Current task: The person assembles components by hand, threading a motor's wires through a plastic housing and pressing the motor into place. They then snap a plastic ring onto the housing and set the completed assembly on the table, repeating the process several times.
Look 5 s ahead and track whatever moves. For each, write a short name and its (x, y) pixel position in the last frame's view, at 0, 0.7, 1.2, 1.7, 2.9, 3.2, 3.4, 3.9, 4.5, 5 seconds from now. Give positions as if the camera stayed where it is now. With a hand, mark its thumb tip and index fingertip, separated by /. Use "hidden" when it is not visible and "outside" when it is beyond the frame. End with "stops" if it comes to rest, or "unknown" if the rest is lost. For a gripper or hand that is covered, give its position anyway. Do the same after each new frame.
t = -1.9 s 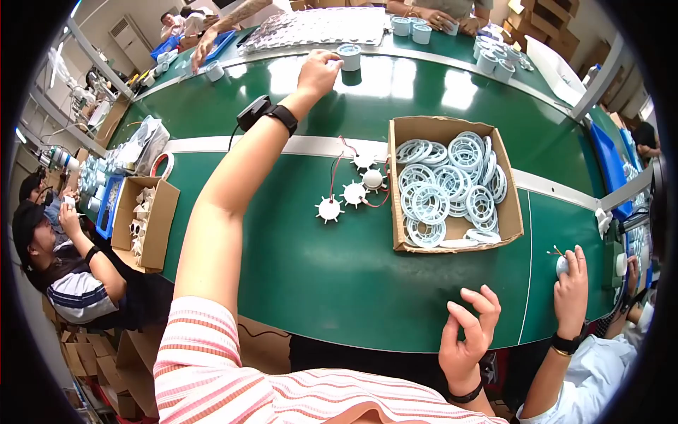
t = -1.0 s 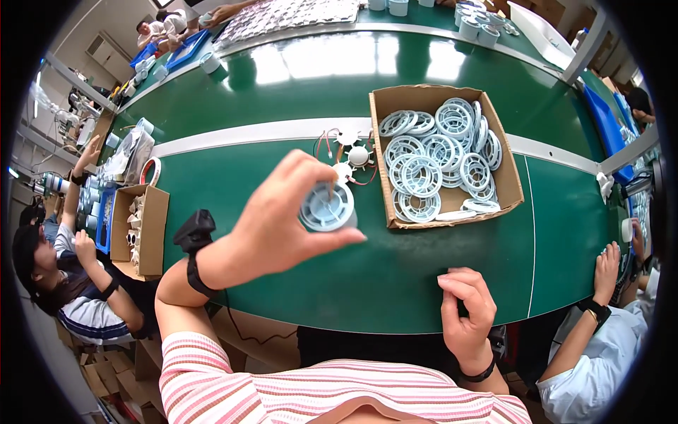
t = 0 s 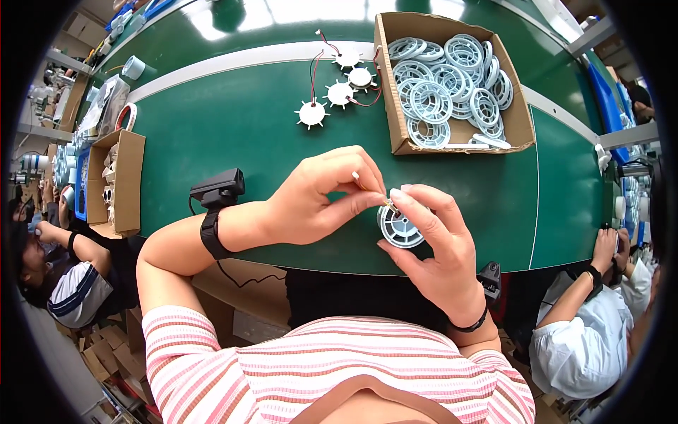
light blue cylindrical housing with wire: (402, 224) (408, 220) (406, 222) (406, 222) (403, 222) (406, 223) (407, 230) (472, 201) (543, 182) (543, 182)
light blue cylindrical housing with wire: (133, 68) (133, 68) (133, 68) (133, 68) (133, 68) (133, 68) (133, 68) (133, 68) (272, 14) (413, 234)
white spoked motor with red wire: (311, 113) (325, 110) (401, 150) (423, 226) (406, 221) (408, 223) (408, 237) (481, 200) (553, 181) (553, 181)
left hand: (379, 201)/(376, 198) (333, 98)/(325, 93) (354, 147)/(364, 142) (382, 219)/(395, 213) (389, 252)/(413, 194) (391, 252)/(416, 196) (390, 251)/(419, 197) (373, 181)/(384, 156) (265, 2)/outside (385, 228)/(390, 220)
right hand: (388, 244)/(397, 194) (391, 225)/(392, 202) (394, 235)/(434, 182) (418, 251)/(433, 226) (416, 246)/(411, 222) (419, 244)/(413, 222) (409, 258)/(404, 239) (469, 218)/(484, 180) (500, 223)/(521, 201) (385, 257)/(430, 208)

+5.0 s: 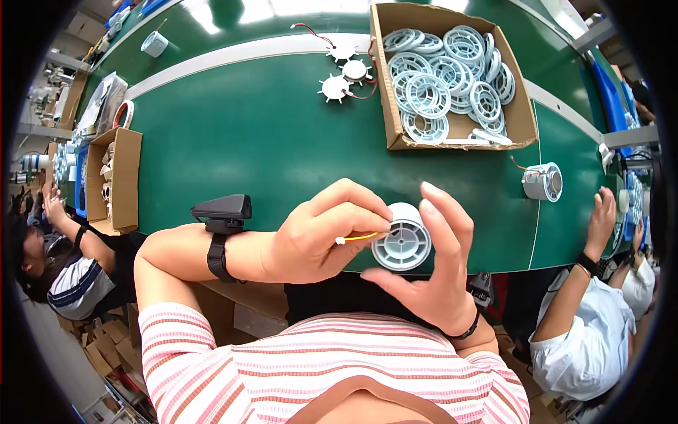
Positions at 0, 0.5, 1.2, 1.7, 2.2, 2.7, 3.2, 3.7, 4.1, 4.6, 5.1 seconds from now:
light blue cylindrical housing with wire: (400, 238) (401, 230) (406, 231) (406, 231) (406, 231) (409, 225) (412, 224) (415, 220) (471, 201) (550, 193) (557, 190)
light blue cylindrical housing with wire: (155, 45) (155, 45) (155, 45) (155, 45) (155, 45) (155, 45) (155, 45) (155, 45) (155, 45) (155, 45) outside
white spoked motor with red wire: (335, 88) (335, 88) (387, 149) (430, 207) (417, 234) (415, 227) (415, 226) (419, 224) (480, 203) (557, 197) (561, 194)
left hand: (376, 229)/(381, 221) (371, 179)/(362, 184) (362, 127)/(358, 123) (389, 185)/(394, 180) (386, 216)/(382, 209) (383, 239)/(405, 208) (388, 252)/(414, 200) (386, 249)/(416, 200) (335, 31)/(326, 29) (339, 48)/(341, 34) outside
right hand: (377, 257)/(421, 210) (389, 237)/(388, 212) (379, 241)/(405, 198) (417, 234)/(436, 213) (419, 259)/(418, 237) (422, 251)/(419, 225) (424, 248)/(416, 224) (407, 245)/(413, 211) (456, 221)/(472, 188) (537, 199)/(565, 179) (547, 199)/(568, 184)

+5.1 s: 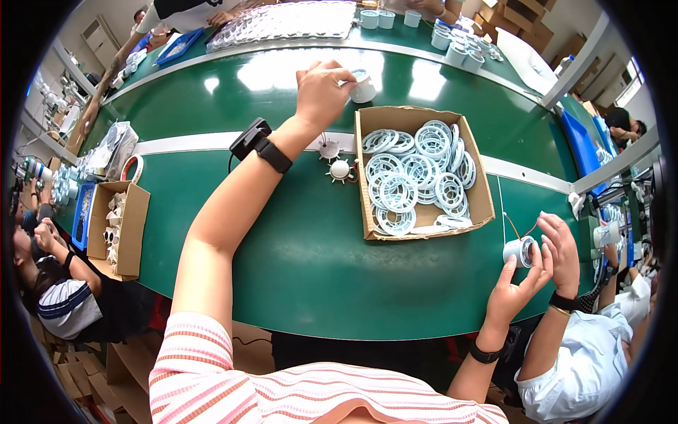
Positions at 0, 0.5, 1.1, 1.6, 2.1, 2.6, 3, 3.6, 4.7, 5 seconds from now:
light blue cylindrical housing with wire: (361, 86) (338, 191) (382, 290) (384, 299) stops
white spoked motor with red wire: (329, 149) (329, 149) (329, 149) (329, 149) (328, 164) (376, 299) (403, 298) (407, 297) (401, 293) (402, 294)
left hand: (354, 85)/(350, 80) (312, 201)/(322, 195) (346, 293)/(351, 295) (322, 141)/(317, 143) (328, 145)/(325, 144) (366, 273)/(368, 276) (376, 295)/(393, 291) (380, 303)/(395, 297) (372, 285)/(380, 284) (379, 293)/(387, 292)
right hand: (516, 259)/(534, 242) (486, 299)/(497, 291) (371, 301)/(367, 278) (364, 299)/(370, 296) (365, 299)/(374, 296) (377, 311)/(384, 294) (402, 311)/(411, 286) (399, 319)/(411, 297) (400, 306)/(399, 295) unknown

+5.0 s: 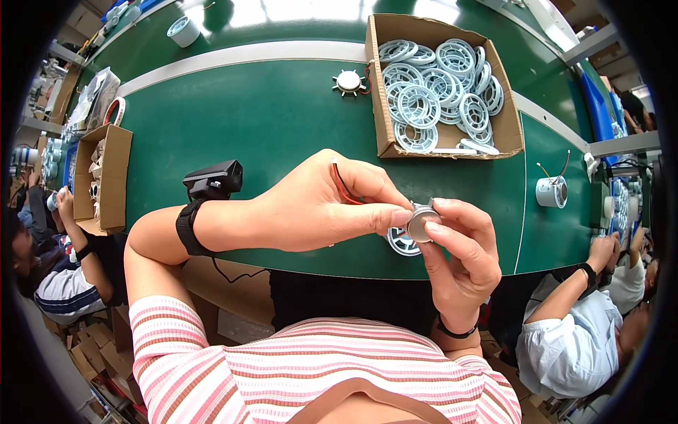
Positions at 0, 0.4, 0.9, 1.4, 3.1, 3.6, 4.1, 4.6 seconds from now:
light blue cylindrical housing with wire: (406, 235) (406, 235) (406, 235) (406, 235) (416, 231) (407, 238) (405, 225) (503, 190)
white spoked motor with red wire: (424, 224) (417, 209) (423, 194) (428, 215) (419, 234) (410, 240) (407, 225) (513, 190)
left hand: (398, 222)/(407, 220) (395, 209)/(402, 207) (364, 112)/(365, 98) (398, 228)/(413, 215) (403, 259)/(421, 220) (390, 253)/(424, 205) (374, 248)/(412, 196) (382, 231)/(408, 209)

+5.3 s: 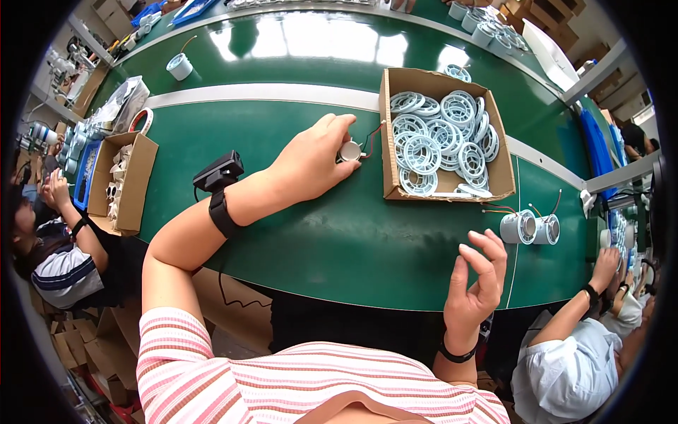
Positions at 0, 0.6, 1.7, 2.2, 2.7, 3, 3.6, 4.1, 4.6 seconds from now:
light blue cylindrical housing with wire: (179, 67) (179, 67) (179, 67) (179, 67) (179, 67) (274, 59) (363, 216) (393, 249) (400, 257)
white spoked motor with red wire: (351, 152) (387, 281) (406, 269) (407, 265) (418, 261) (412, 261) (383, 301) (376, 303) (422, 293)
left hand: (354, 163)/(355, 133) (390, 265)/(387, 273) (382, 266)/(399, 266) (385, 264)/(399, 262) (309, 57)/(300, 53) (282, 41)/(283, 41) (365, 195)/(360, 186) (367, 228)/(369, 206) (370, 261)/(404, 224)
right hand: (456, 258)/(460, 248) (385, 286)/(407, 258) (394, 297)/(416, 255) (398, 288)/(412, 262) (411, 280)/(424, 254) (409, 277)/(417, 256) (389, 314)/(411, 251) (385, 320)/(387, 268) (416, 315)/(440, 269)

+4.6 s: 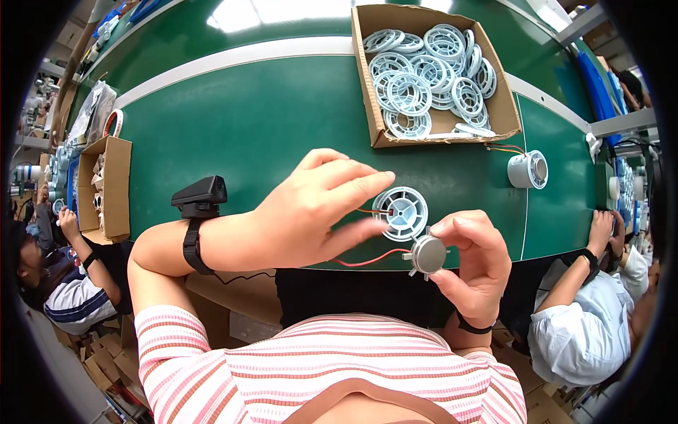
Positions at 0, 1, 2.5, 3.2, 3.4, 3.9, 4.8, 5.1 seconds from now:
light blue cylindrical housing with wire: (399, 213) (402, 213) (390, 195) (379, 180) (376, 182) (392, 202) (393, 220) (393, 229)
white spoked motor with red wire: (428, 254) (407, 217) (392, 197) (379, 180) (378, 181) (394, 201) (399, 221) (399, 229)
light blue spoked plastic ring: (467, 96) (467, 96) (469, 99) (440, 201) (442, 201) (434, 210) (395, 219) (396, 226)
left hand: (366, 221)/(398, 175) (360, 214)/(369, 209) (372, 223)/(409, 183) (370, 208)/(394, 167) (365, 214)/(386, 158) (381, 231)/(398, 172) (380, 241)/(411, 199) (379, 248)/(410, 207)
right hand: (424, 278)/(445, 225) (411, 234)/(413, 215) (476, 105)/(480, 89) (461, 221)/(460, 204) (442, 221)/(451, 190) (422, 238)/(449, 175) (398, 251)/(397, 186) (398, 256)/(397, 196)

